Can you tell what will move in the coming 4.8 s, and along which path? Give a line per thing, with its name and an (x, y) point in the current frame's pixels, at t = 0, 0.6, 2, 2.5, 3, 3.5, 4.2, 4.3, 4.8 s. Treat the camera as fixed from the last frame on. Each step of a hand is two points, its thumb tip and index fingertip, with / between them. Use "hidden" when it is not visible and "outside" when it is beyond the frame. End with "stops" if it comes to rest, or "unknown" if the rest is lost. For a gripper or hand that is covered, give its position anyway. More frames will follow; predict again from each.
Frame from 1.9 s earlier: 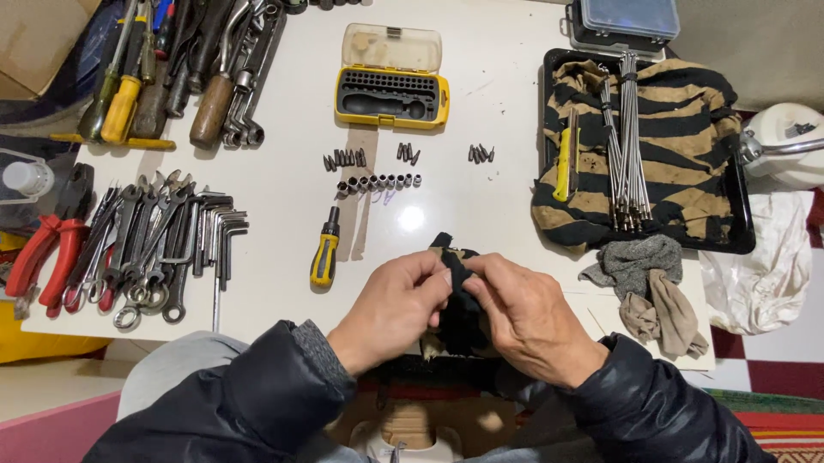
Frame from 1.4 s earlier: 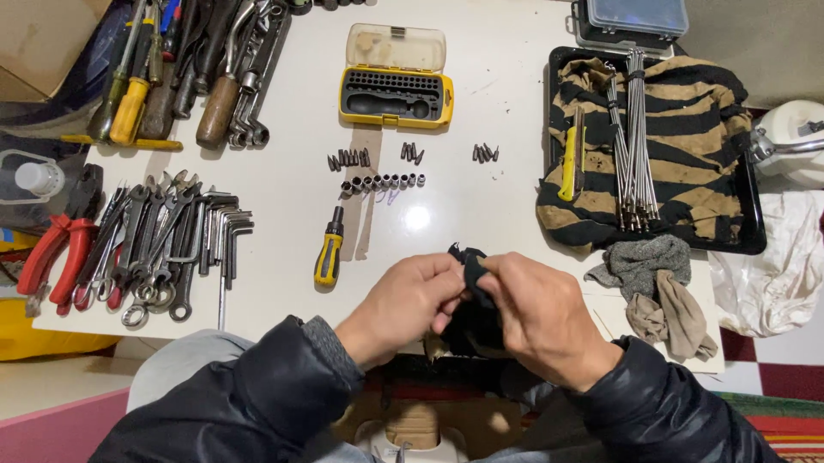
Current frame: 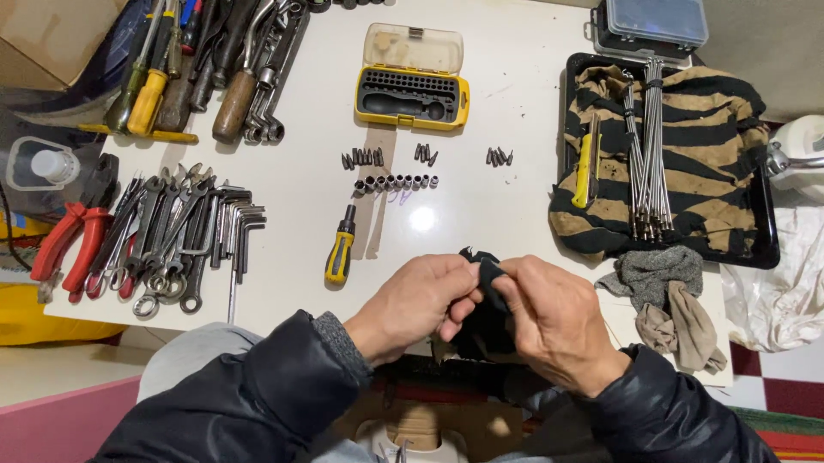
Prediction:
black and tan striped rag: (487, 311) (490, 317) (483, 313) (485, 313) (487, 317) (490, 314) (469, 304) stops
small metal screwdriver bit: hidden hidden hidden hidden hidden hidden (465, 236) (459, 233) (489, 207)
left hand: (482, 266)/(474, 299) (477, 279)/(462, 288) (474, 280)/(463, 304) (477, 269)/(468, 290) (480, 275)/(477, 290) (481, 273)/(475, 292) (458, 242)/(453, 239) (453, 237)/(454, 235) (488, 210)/(489, 217)
right hand: (500, 283)/(499, 281) (498, 291)/(489, 266) (500, 295)/(494, 279) (500, 284)/(483, 275) (499, 284)/(489, 282) (502, 277)/(496, 274) (490, 312)/(487, 309) (485, 316)/(491, 315) (507, 326)/(492, 318)

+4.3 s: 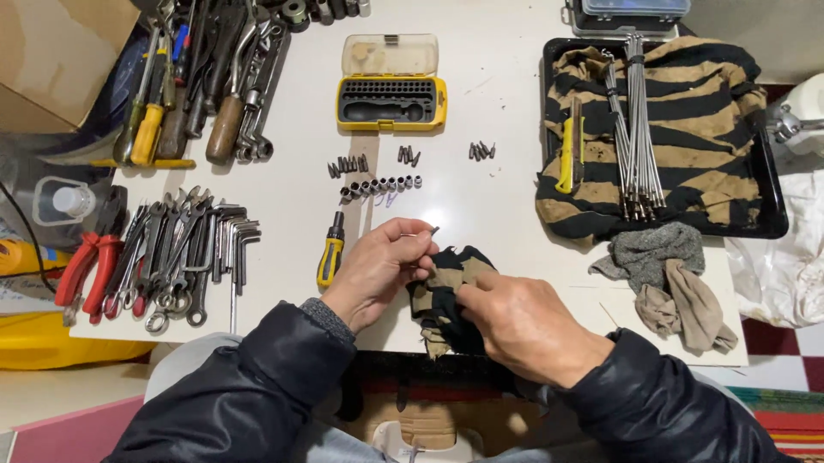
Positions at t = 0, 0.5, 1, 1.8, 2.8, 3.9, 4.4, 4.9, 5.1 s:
small metal screwdriver bit: (434, 231) (464, 203) hidden hidden hidden hidden (480, 150) stops
left hand: (428, 236)/(429, 233) (462, 206)/(466, 213) (455, 151)/(460, 163) (471, 145)/(457, 141) (485, 170)/(456, 153) (481, 161)/(463, 157) (482, 159)/(470, 155) (362, 133)/(353, 141) (370, 145)/(363, 149)
right hand: (466, 310)/(472, 309) (491, 319)/(475, 312) (492, 323)/(476, 314) (484, 326)/(468, 320) (476, 323)/(463, 323) (469, 319)/(460, 321) (473, 323)/(462, 320) (485, 321)/(469, 320) (488, 319)/(469, 315)

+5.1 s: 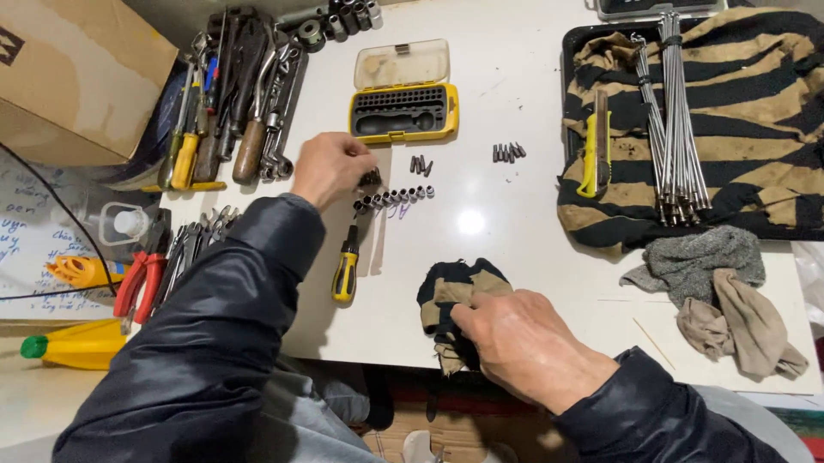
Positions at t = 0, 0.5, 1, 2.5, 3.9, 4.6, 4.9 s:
black and tan striped rag: (453, 304) (450, 306) (451, 305) (479, 295) (437, 293) (469, 305) (450, 302)
left hand: (376, 157)/(370, 162) (401, 166)/(411, 154) (400, 167)/(404, 162) (437, 257)/(448, 267) (451, 283)/(450, 284) (461, 277)/(458, 294) (461, 281)/(462, 290)
right hand: (498, 334)/(478, 330) (500, 334)/(477, 327) (508, 337)/(480, 328) (517, 223)/(504, 208) (456, 277)/(433, 259) (481, 264)/(475, 251) (468, 276)/(445, 261)

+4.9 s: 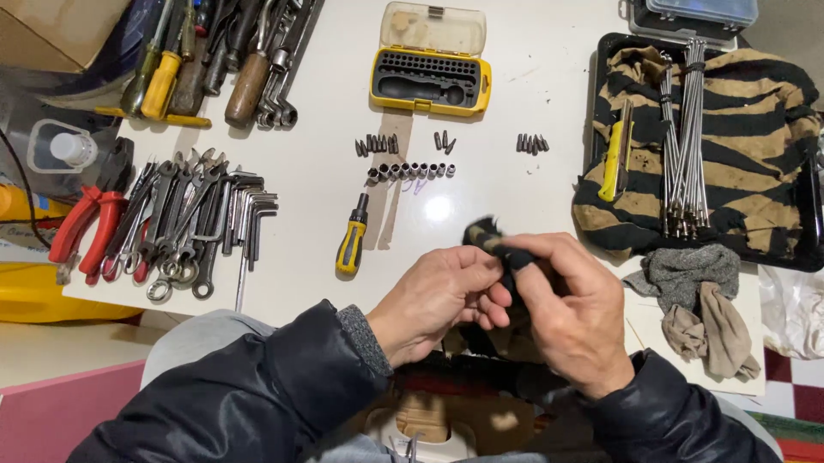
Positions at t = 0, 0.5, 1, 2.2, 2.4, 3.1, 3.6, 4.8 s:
black and tan striped rag: (502, 289) (500, 287) (504, 286) (526, 294) (509, 291) (528, 296) (525, 296) (515, 294)
small metal screwdriver bit: hidden hidden hidden (514, 264) (515, 268) (520, 285) hidden hidden
left hand: (503, 268)/(502, 278) (498, 262)/(503, 277) (504, 261)/(503, 277) (507, 264)/(508, 282) (501, 271)/(503, 277) (517, 278)/(515, 291) (514, 274)/(511, 286) (510, 266)/(510, 276)
right hand: (526, 265)/(502, 247) (519, 263)/(504, 247) (524, 260)/(509, 242) (544, 243)/(550, 217) (532, 268)/(516, 242) (543, 257)/(534, 239) (543, 255)/(529, 239) (535, 267)/(522, 247)

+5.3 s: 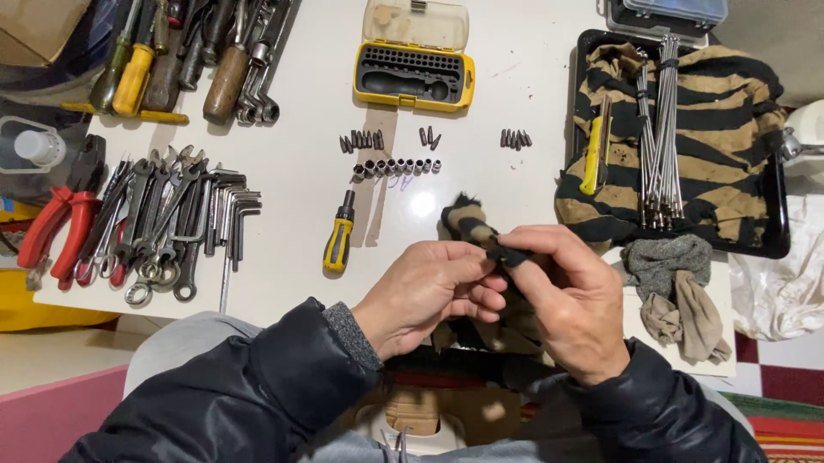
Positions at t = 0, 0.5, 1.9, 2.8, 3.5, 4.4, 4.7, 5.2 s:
black and tan striped rag: (496, 277) (499, 276) (523, 283) (522, 283) (512, 280) (508, 278) (525, 283) (525, 283)
left hand: (491, 264)/(499, 274) (497, 255)/(505, 269) (497, 250)/(506, 253) (501, 253)/(512, 253) (504, 257)/(513, 251) (503, 253)/(517, 256) (506, 259)/(520, 259) (500, 254)/(513, 249)
right hand: (522, 259)/(504, 243) (517, 259)/(507, 241) (541, 236)/(547, 211) (541, 230)/(546, 202) (524, 253)/(525, 232) (527, 249)/(527, 229) (550, 235)/(554, 214) (556, 234)/(560, 212)

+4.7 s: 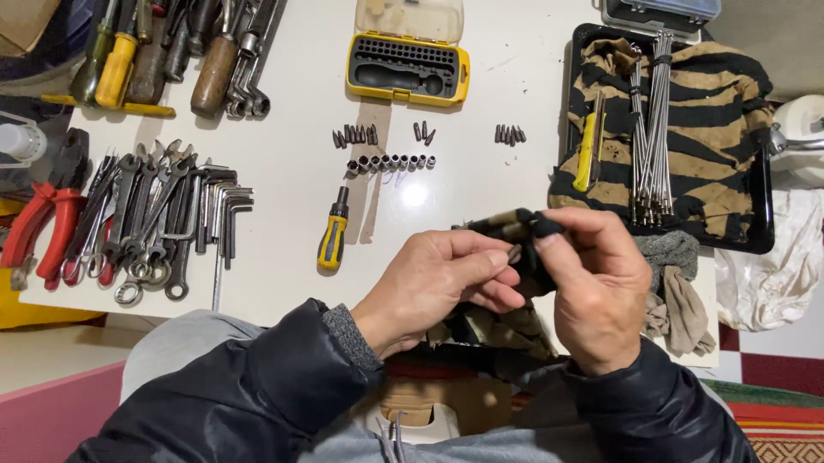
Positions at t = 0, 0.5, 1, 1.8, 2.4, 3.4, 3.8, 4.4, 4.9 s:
black and tan striped rag: (519, 283) (519, 282) (508, 283) (523, 284) (511, 289) (507, 289) (507, 290) (516, 290) (504, 291)
left hand: (501, 259)/(514, 257) (495, 253)/(507, 248) (493, 249)/(509, 251) (504, 259)/(514, 259) (508, 262)/(515, 245) (494, 254)/(501, 266) (494, 256)/(488, 268) (507, 262)/(501, 280) (497, 251)/(495, 265)
right hand: (544, 235)/(549, 214) (550, 235)/(555, 212) (519, 249)/(517, 226) (540, 238)/(543, 213) (531, 244)/(535, 224) (525, 251)/(527, 225) (522, 263)/(523, 241) (535, 249)/(538, 226) (517, 263)/(512, 234)

